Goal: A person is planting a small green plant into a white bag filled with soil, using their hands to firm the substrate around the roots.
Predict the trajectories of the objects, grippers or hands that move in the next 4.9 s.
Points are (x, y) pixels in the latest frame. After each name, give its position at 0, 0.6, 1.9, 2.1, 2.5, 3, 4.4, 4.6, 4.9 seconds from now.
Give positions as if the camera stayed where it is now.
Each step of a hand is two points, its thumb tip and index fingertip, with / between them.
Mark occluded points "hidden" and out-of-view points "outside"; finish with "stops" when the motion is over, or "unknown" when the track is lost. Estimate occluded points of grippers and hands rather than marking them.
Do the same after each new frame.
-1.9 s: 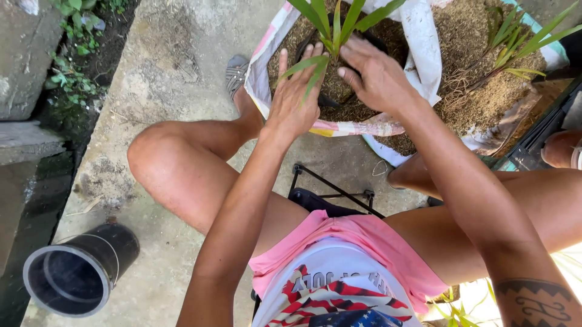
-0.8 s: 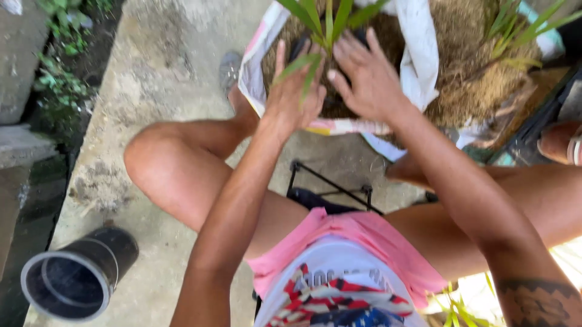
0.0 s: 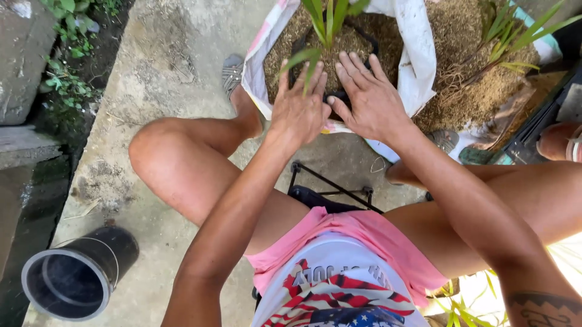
left hand: (332, 102)/(324, 70) (314, 78)/(317, 44) (318, 84)/(328, 54) (321, 85)/(330, 55) (319, 86)/(333, 58) (327, 84)/(330, 58) (312, 102)/(312, 88) (278, 90)/(278, 86) (265, 28)/(269, 6)
right hand: (328, 97)/(336, 59) (322, 79)/(335, 35) (329, 95)/(333, 56) (330, 94)/(334, 56) (332, 94)/(336, 57) (332, 92)/(335, 59) (465, 13)/(450, 21) outside (428, 29)/(457, 15)

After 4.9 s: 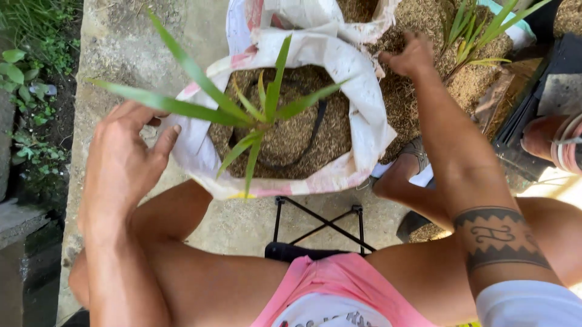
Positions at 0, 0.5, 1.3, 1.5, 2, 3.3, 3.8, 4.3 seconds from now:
handful of rice-hull potting mix: hidden hidden (422, 63) (328, 118) (303, 100) hidden hidden hidden
left hand: (177, 131)/(177, 106) (184, 121)/(189, 101) (236, 147)/(228, 110) (238, 145)/(234, 115) (236, 139)/(227, 110) (235, 141)/(254, 132) (242, 129)/(265, 103) (247, 131)/(247, 150)
right hand: (377, 53)/(406, 31) (385, 64)/(382, 53) (427, 38)/(427, 37) (323, 99)/(323, 93) (269, 103)/(315, 74) (275, 109)/(275, 102) (281, 158)/(280, 131) (273, 147)/(264, 139)

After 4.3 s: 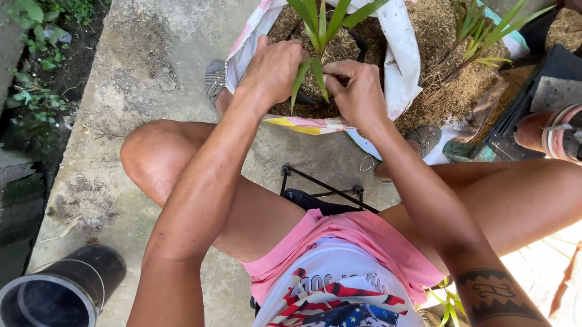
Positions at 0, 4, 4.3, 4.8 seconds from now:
handful of rice-hull potting mix: hidden outside (366, 39) (354, 34)
left hand: (301, 65)/(298, 82) (296, 57)/(298, 31) (298, 65)/(299, 37) (285, 60)/(296, 37)
right hand: (325, 80)/(319, 71) outside (372, 0)/(363, 8) (344, 31)/(335, 29)

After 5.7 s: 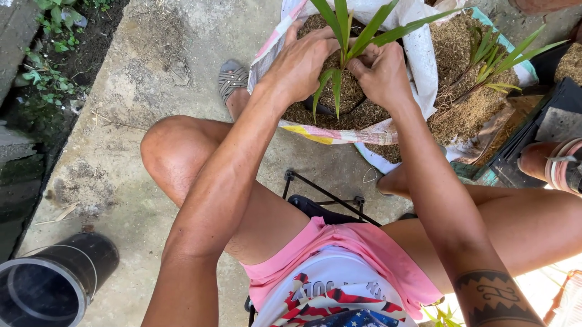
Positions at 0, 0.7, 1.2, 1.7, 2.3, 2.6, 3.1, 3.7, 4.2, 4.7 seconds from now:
left hand: (304, 69)/(350, 48) (317, 95)/(326, 88) (310, 94)/(314, 104) (319, 106)/(323, 100) (309, 88)/(335, 48) (306, 87)/(330, 70) (328, 99)/(339, 92) (327, 110)/(335, 106) (325, 119)/(340, 119) (316, 104)/(312, 114)
right hand: (348, 61)/(342, 54) (347, 100)/(344, 90) (358, 89)/(357, 80) (339, 99)/(339, 93) (362, 64)/(347, 64) (360, 80)/(351, 66) (379, 104)/(353, 95) (354, 116)/(351, 103) (361, 111)/(362, 121) (363, 113)/(339, 93)

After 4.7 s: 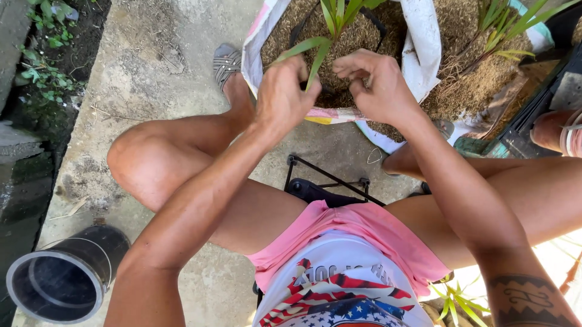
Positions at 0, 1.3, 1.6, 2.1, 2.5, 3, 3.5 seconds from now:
black nursery bag with green seedling: (336, 51) (336, 49) (337, 51) (337, 51) (331, 59) (335, 58) (337, 63)
left hand: (311, 82)/(306, 94) (290, 52)/(288, 62) (287, 45)/(292, 55) (305, 34)/(301, 35) (308, 16)/(315, 22) (311, 18)/(316, 15) (317, 12)/(330, 10)
right hand: (360, 89)/(334, 69) (311, 73)/(307, 60) (305, 63)/(300, 53) (373, 73)/(354, 42) (355, 55)/(344, 49) (342, 57)/(341, 48) (348, 54)/(343, 40)

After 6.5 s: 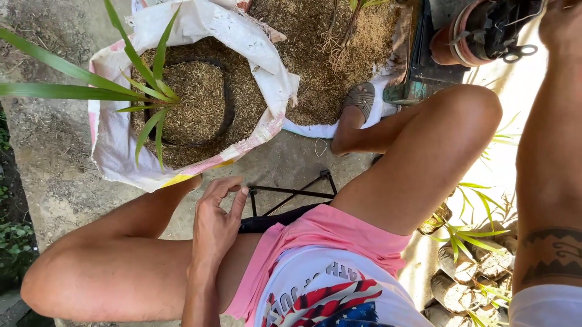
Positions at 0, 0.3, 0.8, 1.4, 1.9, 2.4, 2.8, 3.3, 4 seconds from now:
left hand: (245, 189)/(244, 179) (247, 192)/(247, 182) (243, 196)/(243, 182) (215, 145)/(203, 113) (218, 86)/(204, 56) (222, 74)/(218, 82) (221, 84)/(204, 68) (220, 74)/(207, 58) (226, 82)/(221, 82)
right hand: outside/(557, 1) (505, 33)/(502, 24) (500, 36)/(532, 13) outside/(360, 2) (226, 69)/(227, 80) (232, 69)/(220, 67) (231, 73)/(227, 81) (240, 81)/(229, 83) (245, 101)/(235, 102)

